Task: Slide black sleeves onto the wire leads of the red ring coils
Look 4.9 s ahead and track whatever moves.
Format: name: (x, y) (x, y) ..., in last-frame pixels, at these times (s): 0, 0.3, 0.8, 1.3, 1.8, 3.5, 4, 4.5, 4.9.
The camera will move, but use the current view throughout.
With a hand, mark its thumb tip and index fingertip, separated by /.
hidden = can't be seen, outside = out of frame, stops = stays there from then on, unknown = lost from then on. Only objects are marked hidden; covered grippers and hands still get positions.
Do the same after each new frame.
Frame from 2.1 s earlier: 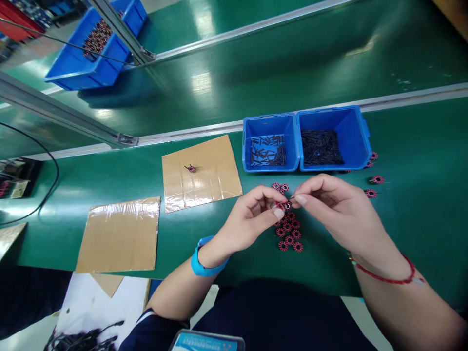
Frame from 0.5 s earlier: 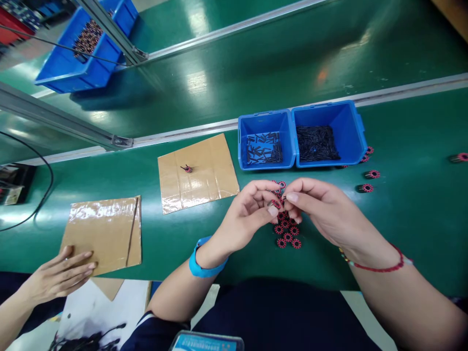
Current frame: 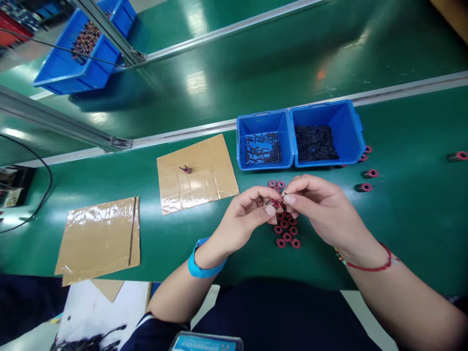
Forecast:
red ring coil: (277, 204) (274, 203) (274, 201) (274, 204) (275, 201) (330, 205) (345, 167) (343, 176) (338, 178)
left hand: (277, 208)/(281, 200) (274, 207)/(279, 198) (277, 204)/(281, 196) (272, 202)/(277, 193) (276, 208)/(274, 185) (313, 207)/(294, 191) (355, 170)/(343, 166) (372, 176)/(337, 171) (361, 185)/(339, 175)
right hand: (282, 197)/(284, 200) (282, 194)/(284, 197) (283, 193)/(280, 193) (284, 202)/(271, 195) (283, 193)/(280, 195) (374, 197)/(367, 212) (436, 148)/(427, 151) (355, 172)/(351, 173) (349, 177)/(350, 177)

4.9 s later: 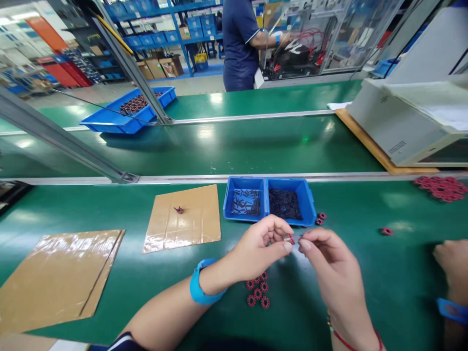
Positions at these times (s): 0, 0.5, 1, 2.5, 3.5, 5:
long black sleeve: hidden hidden hidden (302, 242) (301, 240) (299, 230)
left hand: (300, 247)/(292, 238) (299, 240)/(290, 232) (294, 236)/(294, 236) (290, 234)/(298, 243) (291, 232)/(293, 243) (285, 230)/(291, 236)
right hand: (301, 240)/(302, 240) (300, 241)/(301, 244) (302, 237)/(301, 236) (311, 235)/(307, 229) (309, 238)/(307, 241) (303, 236)/(304, 237)

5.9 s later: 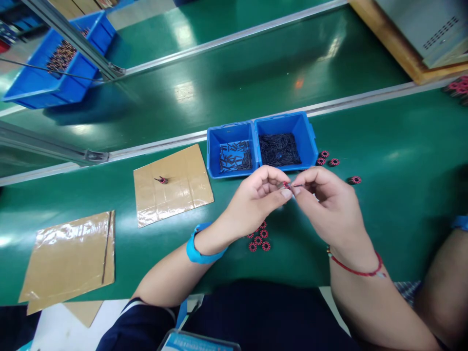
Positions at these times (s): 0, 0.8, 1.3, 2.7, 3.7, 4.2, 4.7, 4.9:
red ring coil: (287, 187) (285, 183) (287, 184) (280, 188) (214, 151) (179, 131) (247, 153) (246, 154)
long black sleeve: (297, 185) (292, 180) (290, 177) hidden hidden hidden hidden hidden
left hand: (301, 191)/(290, 183) (289, 181)/(285, 177) (287, 180)/(292, 179) (278, 179)/(282, 182) unknown
right hand: (294, 189)/(294, 193) (293, 181)/(294, 188) (311, 171)/(312, 171) (290, 183)/(288, 173) unknown

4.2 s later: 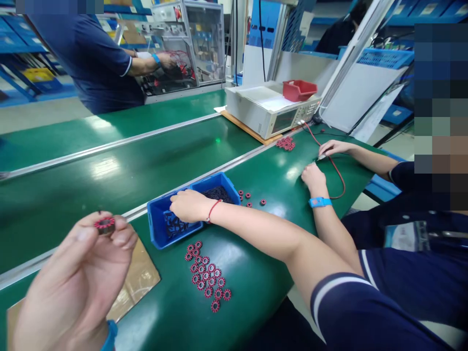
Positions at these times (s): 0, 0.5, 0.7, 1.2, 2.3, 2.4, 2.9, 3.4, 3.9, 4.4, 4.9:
red ring coil: (105, 226) (162, 223) (163, 224) (165, 224) (161, 219) (161, 219) (161, 218) (178, 216) (189, 209) (172, 212) (178, 218)
short black sleeve: hidden hidden hidden (172, 210) (166, 206) (166, 208) (163, 209) (172, 208) (182, 207) (161, 208) hidden
left hand: (97, 224)/(102, 218) (162, 221)/(165, 218) (163, 222)/(168, 218) (163, 222)/(167, 219) (161, 218)/(164, 216) (162, 218)/(164, 216) (158, 217)/(162, 214) (177, 216)/(184, 207) (180, 212)/(180, 208) (157, 215)/(155, 212) unknown
right hand: (172, 220)/(172, 213) (174, 194)/(168, 199) (170, 198)/(168, 200) (178, 196)/(168, 197) (175, 199)/(167, 198) (175, 199)/(167, 200) (179, 196)/(184, 213) (190, 213)/(194, 218) (191, 214)/(192, 221) (184, 201)/(171, 212) (194, 180)/(187, 187)

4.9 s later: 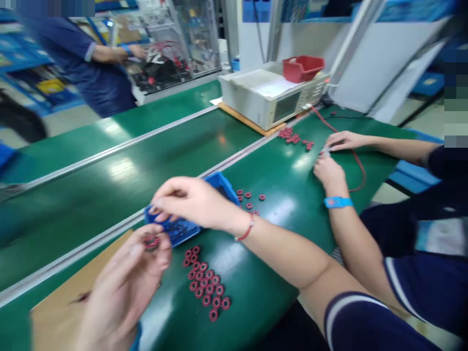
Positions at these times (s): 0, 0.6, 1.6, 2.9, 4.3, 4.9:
red ring coil: (143, 247) (163, 251) (33, 303) (64, 316) stops
red ring coil: hidden hidden hidden (164, 283) (118, 284) (118, 284)
right hand: (159, 200)/(154, 208) (148, 222)/(147, 228) (202, 206)/(205, 211) (163, 233)/(167, 234) (119, 263)/(129, 260) (119, 264)/(128, 263)

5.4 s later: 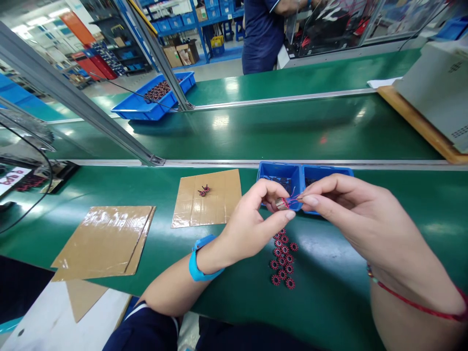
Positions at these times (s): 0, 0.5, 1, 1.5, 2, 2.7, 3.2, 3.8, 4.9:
red ring coil: (283, 204) (281, 203) (280, 201) (274, 193) (282, 198) (280, 195) (282, 193) (286, 198) (245, 169)
long black sleeve: (299, 199) (292, 198) (289, 191) hidden hidden hidden hidden hidden hidden
left hand: (295, 213)/(287, 201) (290, 210)/(289, 201) (290, 207)/(289, 197) (284, 196)/(281, 188) (293, 206)/(283, 180) (290, 204)/(282, 189) (289, 199)/(280, 189) (298, 207)/(288, 196) (246, 171)/(252, 160)
right hand: (299, 199)/(301, 201) (296, 197)/(291, 196) (296, 195)/(292, 196) (289, 198)/(274, 183) (290, 193)/(286, 192) (290, 195)/(287, 193) (298, 192)/(295, 192) (297, 191)/(293, 194) (285, 185)/(282, 188)

